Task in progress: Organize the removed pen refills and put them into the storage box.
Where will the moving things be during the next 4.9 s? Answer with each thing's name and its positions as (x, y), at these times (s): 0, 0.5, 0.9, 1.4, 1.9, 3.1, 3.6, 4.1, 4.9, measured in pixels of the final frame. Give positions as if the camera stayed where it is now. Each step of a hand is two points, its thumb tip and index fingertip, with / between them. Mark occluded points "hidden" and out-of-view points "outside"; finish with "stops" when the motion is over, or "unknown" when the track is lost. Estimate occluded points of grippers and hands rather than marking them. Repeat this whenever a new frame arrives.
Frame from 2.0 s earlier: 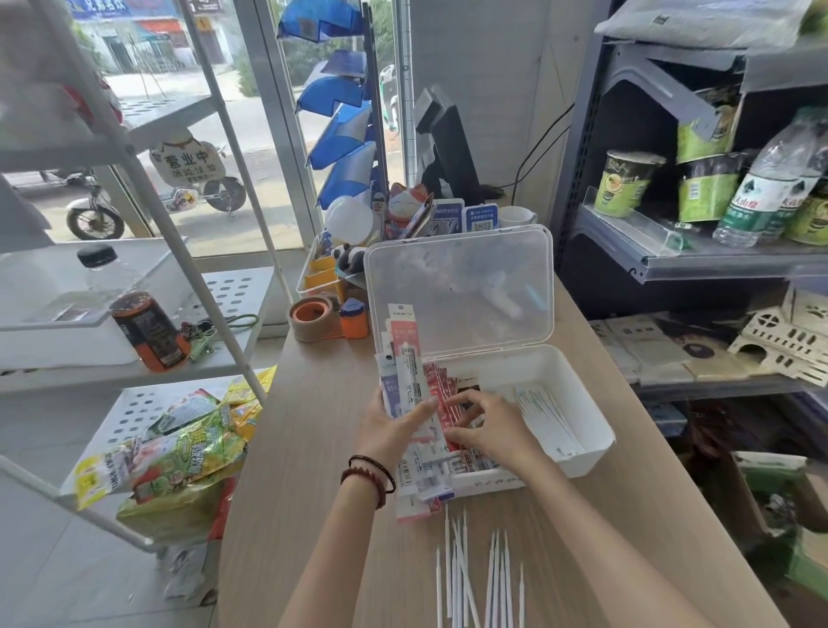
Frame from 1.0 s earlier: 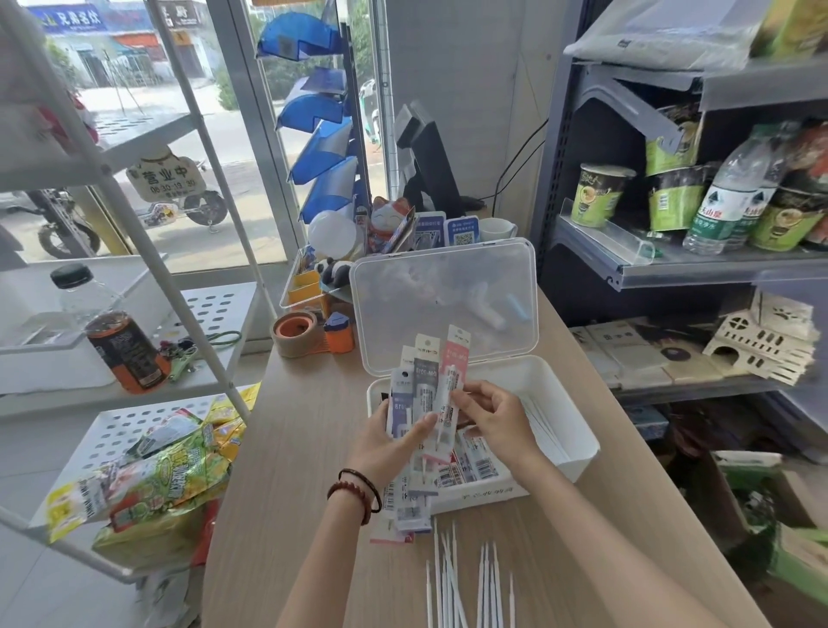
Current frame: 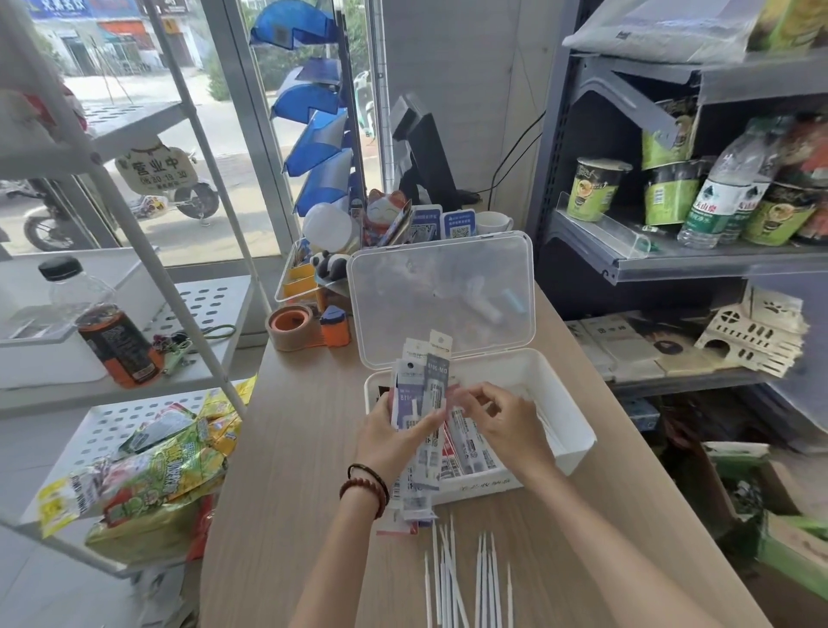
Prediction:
gray refill packet: (432, 404) (463, 397) (463, 419) (465, 428) (468, 443) hidden hidden hidden hidden
lavender-blue refill packet: (406, 427) (415, 439) (412, 431) (417, 432) (430, 429) (464, 426) stops
black and white refill packet: hidden hidden hidden (392, 432) (405, 429) stops
left hand: (446, 410)/(426, 393) (438, 403)/(428, 396) (423, 406)/(421, 399) (428, 408)/(415, 394) (443, 407)/(416, 395) (427, 403)/(420, 401) stops
right hand: (457, 391)/(457, 401) (469, 381)/(474, 386) (465, 407)/(466, 400) (473, 433)/(476, 416) (438, 420)/(444, 416) (469, 427)/(476, 420) (452, 446)/(461, 433) (454, 450)/(463, 448) (465, 445)/(469, 446)

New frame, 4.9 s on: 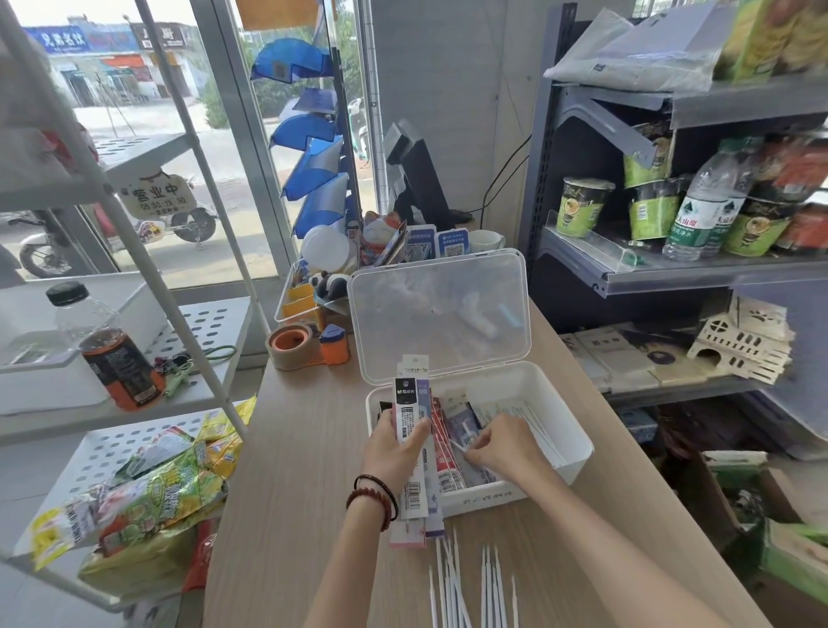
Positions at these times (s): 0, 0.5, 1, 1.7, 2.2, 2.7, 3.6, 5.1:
stack of pen refill packets: (414, 449) (414, 450) (413, 453) (414, 453) (413, 451) (412, 449) (376, 455) (324, 475)
black and white refill packet: (410, 447) (410, 447) (409, 449) (410, 449) (409, 447) (407, 445) (395, 406) (400, 455)
purple and white refill packet: (428, 447) (428, 446) (427, 451) (428, 451) (428, 449) (426, 446) hidden (340, 428)
left hand: (427, 416)/(419, 415) (428, 416)/(422, 413) (428, 419)/(421, 414) (428, 419)/(422, 418) (429, 417)/(422, 413) (430, 422)/(417, 411) (394, 428)/(395, 415) (352, 444)/(347, 440)
right hand: (466, 459)/(470, 459) (475, 444)/(487, 455) (518, 435)/(518, 448) (467, 447)/(496, 428) (466, 468)/(462, 423) (465, 426)/(473, 430) (392, 429)/(409, 412) (386, 446)/(396, 432)

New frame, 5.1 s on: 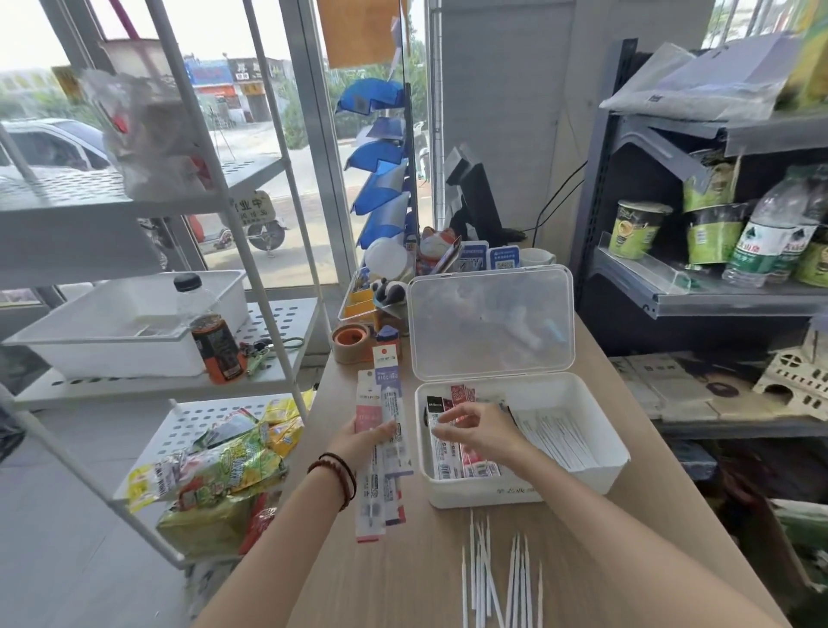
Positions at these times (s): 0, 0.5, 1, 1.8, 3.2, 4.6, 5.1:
stack of pen refill packets: (376, 447) (412, 426) (435, 442) (446, 435) (442, 427) (442, 424) (444, 416)
purple and white refill packet: (392, 409) (440, 380) (503, 389) (509, 424) hidden hidden hidden
pink refill packet: (369, 447) (409, 426) (432, 440) (446, 434) (475, 419) (494, 428) hidden
narrow red refill packet: hidden hidden hidden hidden (449, 432) (459, 427) (480, 419)
left hand: (402, 423)/(397, 420) (446, 394)/(442, 397) (452, 394)/(447, 401) (453, 395)/(455, 390) (453, 420)/(462, 410) (464, 413)/(459, 404) (455, 413)/(458, 408)
right hand: (431, 429)/(440, 420) (443, 379)/(449, 376) (502, 397)/(499, 397) (493, 433)/(514, 421) (473, 413)/(482, 402) (463, 422)/(473, 415) (474, 416)/(479, 422)

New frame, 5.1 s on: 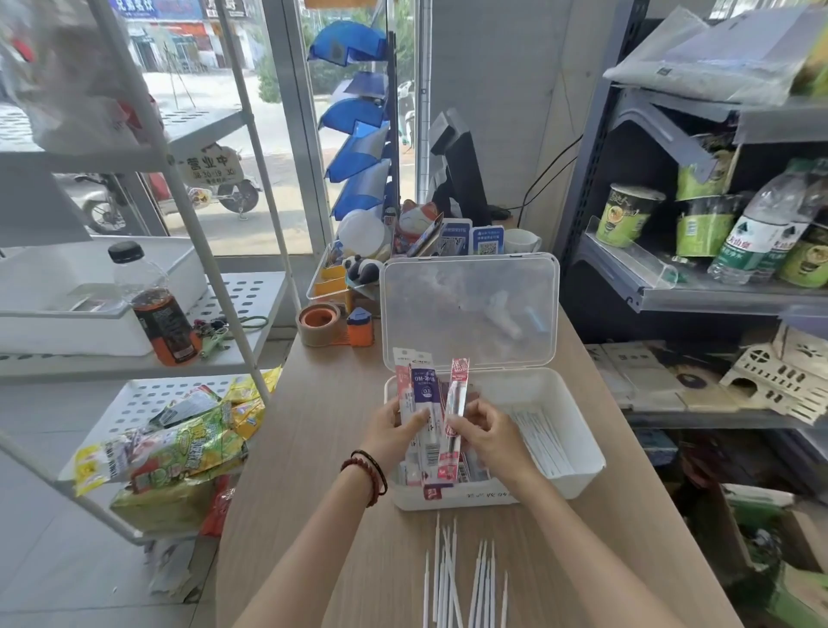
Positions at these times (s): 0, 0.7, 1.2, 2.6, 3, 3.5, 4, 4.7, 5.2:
stack of pen refill packets: (415, 414) (356, 405) (343, 439) (431, 425) (428, 438) (418, 433) (403, 423) (373, 409) (393, 419)
narrow red refill packet: (453, 420) (421, 405) (405, 428) hidden (447, 445) stops
dark blue and white refill packet: (427, 412) (367, 399) (354, 432) (459, 413) (481, 418) (476, 432) (468, 422) stops
narrow red refill packet: hidden hidden hidden (440, 449) (440, 453) (436, 446) (423, 433) (445, 400) (439, 400)
left hand: (427, 412)/(430, 406) (366, 393)/(359, 385) (354, 427)/(359, 423) (448, 414)/(450, 408) (442, 425)/(441, 418) (439, 430)/(429, 409) (428, 418)/(416, 401) (386, 400)/(384, 392) (406, 407)/(401, 405)
right hand: (447, 416)/(452, 422) (427, 406)/(428, 390) (415, 424)/(412, 417) (460, 407)/(465, 397) (483, 414)/(487, 401) (480, 428)/(481, 416) (439, 430)/(446, 422) (439, 396)/(434, 398) (450, 399)/(440, 425)

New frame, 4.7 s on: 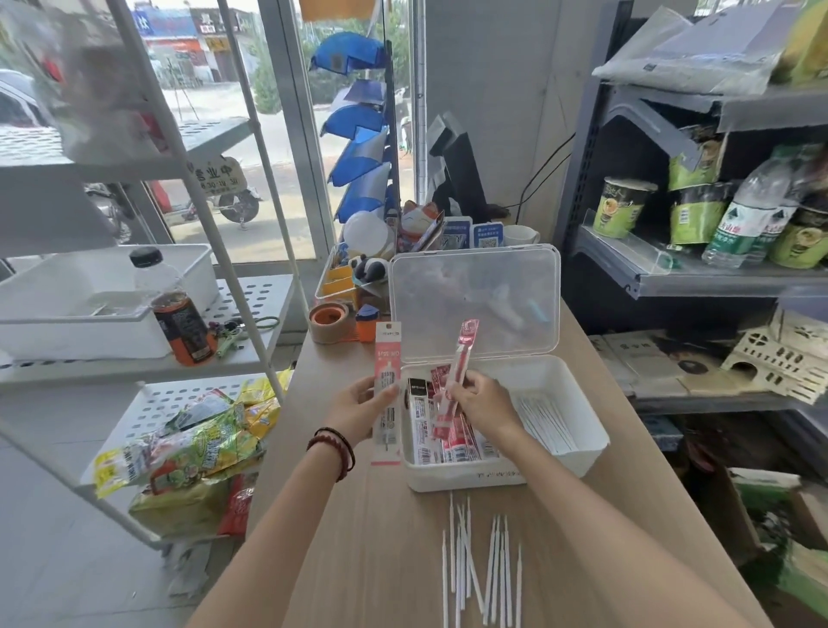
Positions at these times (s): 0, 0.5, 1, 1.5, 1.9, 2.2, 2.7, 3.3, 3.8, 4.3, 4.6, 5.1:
stack of pen refill packets: (387, 392) (406, 402) (407, 403) (407, 406) (407, 404) (412, 409) (465, 354) (484, 413) stops
narrow red refill packet: (455, 378) (448, 383) (445, 399) (446, 405) stops
left hand: (398, 385)/(396, 378) (417, 392)/(412, 391) (419, 397)/(417, 394) (419, 396)/(415, 393) (417, 396)/(415, 395) (421, 394)/(419, 393) (451, 362)/(465, 363) (434, 394)/(429, 385) (419, 406)/(417, 399) (422, 488)/(425, 482) (447, 572)/(438, 551) (473, 561)/(440, 531)
right hand: (448, 380)/(443, 383) (459, 384)/(450, 409) (453, 398)/(442, 392) (444, 411)/(444, 389) (436, 422)/(442, 397) (428, 411)/(432, 402) (455, 374)/(462, 374) (482, 426)/(494, 401) (480, 432)/(478, 408) (495, 504)/(494, 485) (534, 595)/(528, 569) (490, 568)/(491, 543)

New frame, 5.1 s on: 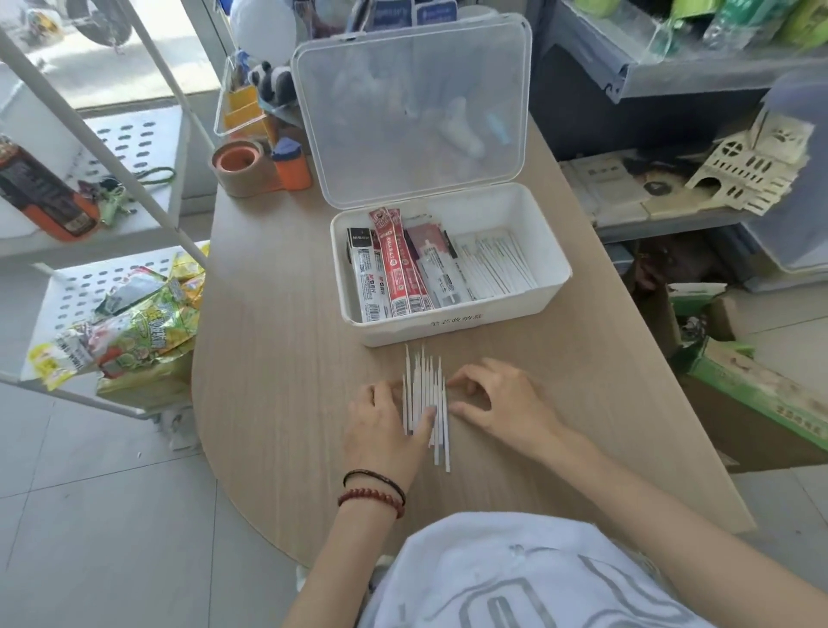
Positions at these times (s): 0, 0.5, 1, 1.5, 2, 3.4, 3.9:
bunch of loose white pen refills: (426, 401) (398, 384) (408, 379) (410, 368) (416, 324) (434, 230) (448, 244)
left hand: (431, 403)/(398, 380) (398, 397)/(385, 380) (378, 417)/(392, 429) (389, 393)/(383, 386) (433, 295)/(428, 315) (442, 212)/(456, 216) (447, 214)/(462, 212)
right hand: (448, 406)/(449, 384) (438, 398)/(443, 379) (447, 401)/(444, 373) (432, 399)/(430, 380) (438, 326)/(446, 321) (480, 260)/(488, 263) (461, 227)/(472, 245)

